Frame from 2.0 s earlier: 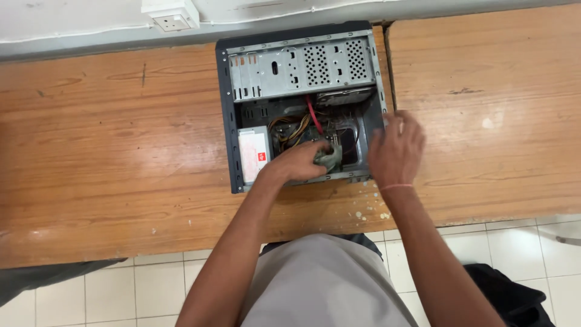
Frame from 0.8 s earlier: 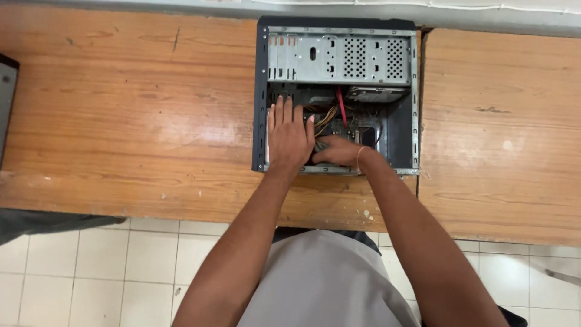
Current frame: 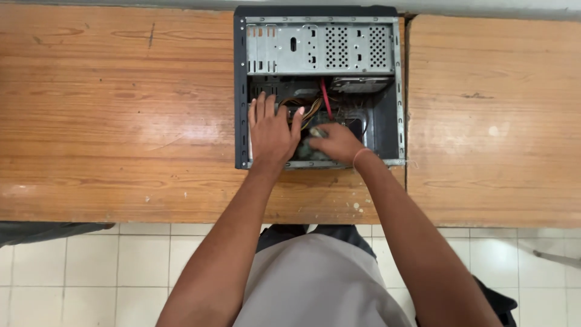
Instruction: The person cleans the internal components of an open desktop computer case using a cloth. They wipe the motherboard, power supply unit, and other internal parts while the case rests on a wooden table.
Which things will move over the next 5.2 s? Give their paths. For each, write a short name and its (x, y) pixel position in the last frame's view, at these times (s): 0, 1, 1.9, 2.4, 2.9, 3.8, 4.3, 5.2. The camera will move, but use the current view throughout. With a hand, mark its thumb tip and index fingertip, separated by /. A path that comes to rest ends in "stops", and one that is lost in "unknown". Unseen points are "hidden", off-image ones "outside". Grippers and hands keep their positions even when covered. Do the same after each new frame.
grey-green cleaning cloth: (312, 144) (327, 136) (329, 141) (326, 136) (326, 134) (325, 132) (371, 128) (374, 117)
left hand: (300, 112)/(283, 111) (319, 142)/(314, 134) (315, 146)/(312, 140) (314, 148)/(315, 137) (317, 145)/(312, 141) (324, 145)/(317, 125) (370, 139)/(367, 121) (377, 125)/(372, 111)
right hand: (311, 147)/(315, 140) (324, 147)/(331, 132) (324, 140)/(327, 128) (322, 139)/(326, 130) (322, 140)/(325, 135) (324, 126)/(329, 123) (401, 115)/(417, 108) (411, 115)/(404, 120)

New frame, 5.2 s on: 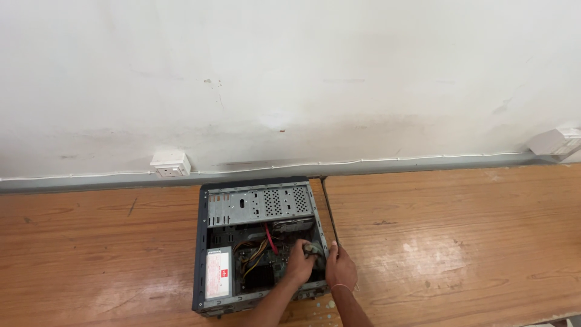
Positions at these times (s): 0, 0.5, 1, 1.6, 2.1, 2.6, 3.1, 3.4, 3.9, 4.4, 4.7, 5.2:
grey-green cleaning cloth: (312, 250) (318, 260) (312, 243) (318, 252) (297, 233) (299, 235) (298, 229) (290, 233) (299, 233) (280, 238) (293, 236) (280, 236)
left hand: (316, 256)/(310, 245) (322, 271)/(312, 252) (312, 253)/(307, 242) (319, 259)/(317, 248) (297, 235)/(300, 237) (289, 236)/(293, 231) (317, 226)/(295, 226) (293, 231)/(282, 229) (308, 231)/(301, 231) (277, 235)/(271, 236) (297, 233)/(291, 233) (279, 234)/(273, 237)
right hand: (335, 242)/(334, 248) (334, 243)/(333, 250) (335, 244)/(333, 252) (337, 245)/(333, 254) (334, 245)/(332, 255) (334, 247)/(333, 256) stops

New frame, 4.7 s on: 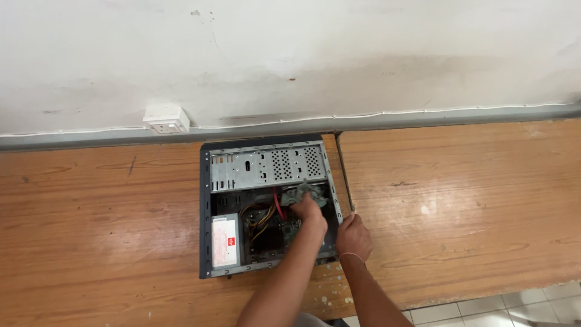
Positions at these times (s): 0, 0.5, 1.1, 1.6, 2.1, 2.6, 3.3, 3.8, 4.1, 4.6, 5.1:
grey-green cleaning cloth: (304, 194) (290, 195) (308, 193) (300, 198) (315, 195) (328, 212) (333, 236) (323, 207) (323, 205) (333, 229) (322, 208)
left hand: (308, 192)/(302, 191) (288, 193)/(283, 195) (319, 189)/(310, 186) (297, 194)/(289, 194) (327, 201)/(320, 194) (335, 223)/(335, 220) (334, 228)/(337, 229) (324, 203)/(325, 196) (321, 200)/(319, 190) (337, 239)/(334, 231) (319, 198)/(319, 196)

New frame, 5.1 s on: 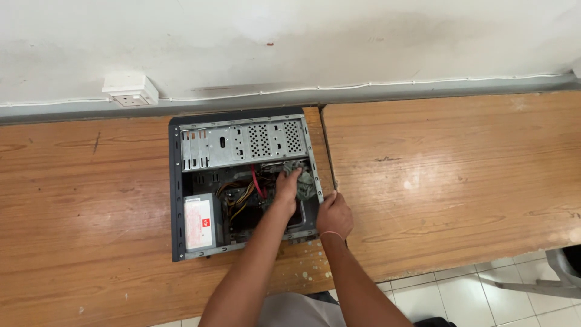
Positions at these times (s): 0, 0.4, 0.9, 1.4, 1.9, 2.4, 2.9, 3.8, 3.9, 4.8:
grey-green cleaning cloth: (302, 180) (306, 185) (310, 211) (309, 198) (309, 202) (304, 180) (309, 184) (305, 183) (304, 179) (313, 203)
left hand: (299, 170)/(299, 168) (300, 175)/(300, 172) (308, 191)/(308, 198) (303, 184)/(304, 183) (311, 196)/(307, 187) (305, 190)/(302, 173) (303, 175)/(307, 178) (307, 179)/(302, 174) (305, 173)/(299, 168) (313, 192)/(309, 185)

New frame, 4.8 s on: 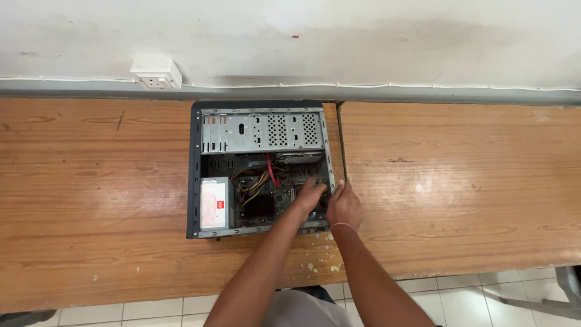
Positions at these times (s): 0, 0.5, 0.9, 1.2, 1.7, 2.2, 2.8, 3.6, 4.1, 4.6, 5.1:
grey-green cleaning cloth: (323, 195) (318, 186) (313, 171) (313, 172) (322, 199) (318, 185) (316, 171) (321, 203) (315, 180) (308, 169) (311, 167)
left hand: (324, 185)/(320, 178) (319, 182)/(317, 174) (313, 166)/(309, 162) (315, 167)/(311, 163) (323, 192)/(321, 186) (321, 180)/(318, 175) (320, 164)/(316, 163) (326, 190)/(322, 190) (323, 176)/(320, 174) (299, 162)/(298, 160) (305, 160)/(302, 163)

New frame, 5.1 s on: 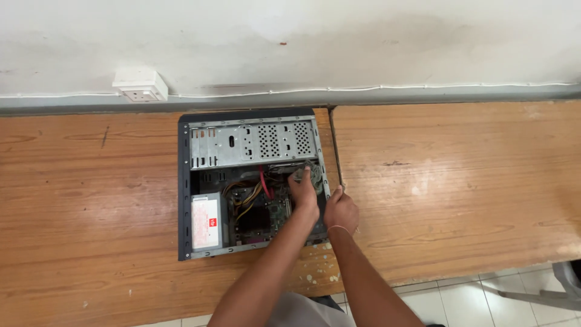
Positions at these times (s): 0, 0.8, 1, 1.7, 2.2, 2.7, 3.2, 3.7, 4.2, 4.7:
grey-green cleaning cloth: (310, 175) (318, 212) (318, 211) (285, 220) (256, 229) (288, 227) (248, 240) (219, 205) (216, 223) (220, 234)
left hand: (303, 169)/(300, 172) (319, 196)/(317, 197) (319, 204)/(317, 203) (289, 233)/(290, 228) (251, 293)/(226, 262) (257, 291)/(224, 259) (261, 290)/(222, 258) (249, 302)/(219, 253) (246, 297)/(220, 255) (253, 296)/(221, 260)
right hand: (340, 186)/(336, 198) (339, 185)/(336, 197) (338, 199)/(331, 205) (277, 228)/(277, 217) (254, 242)/(246, 232) (284, 231)/(281, 221) (252, 247)/(240, 239) (227, 209)/(213, 202) (219, 231)/(212, 219) (225, 240)/(215, 231)

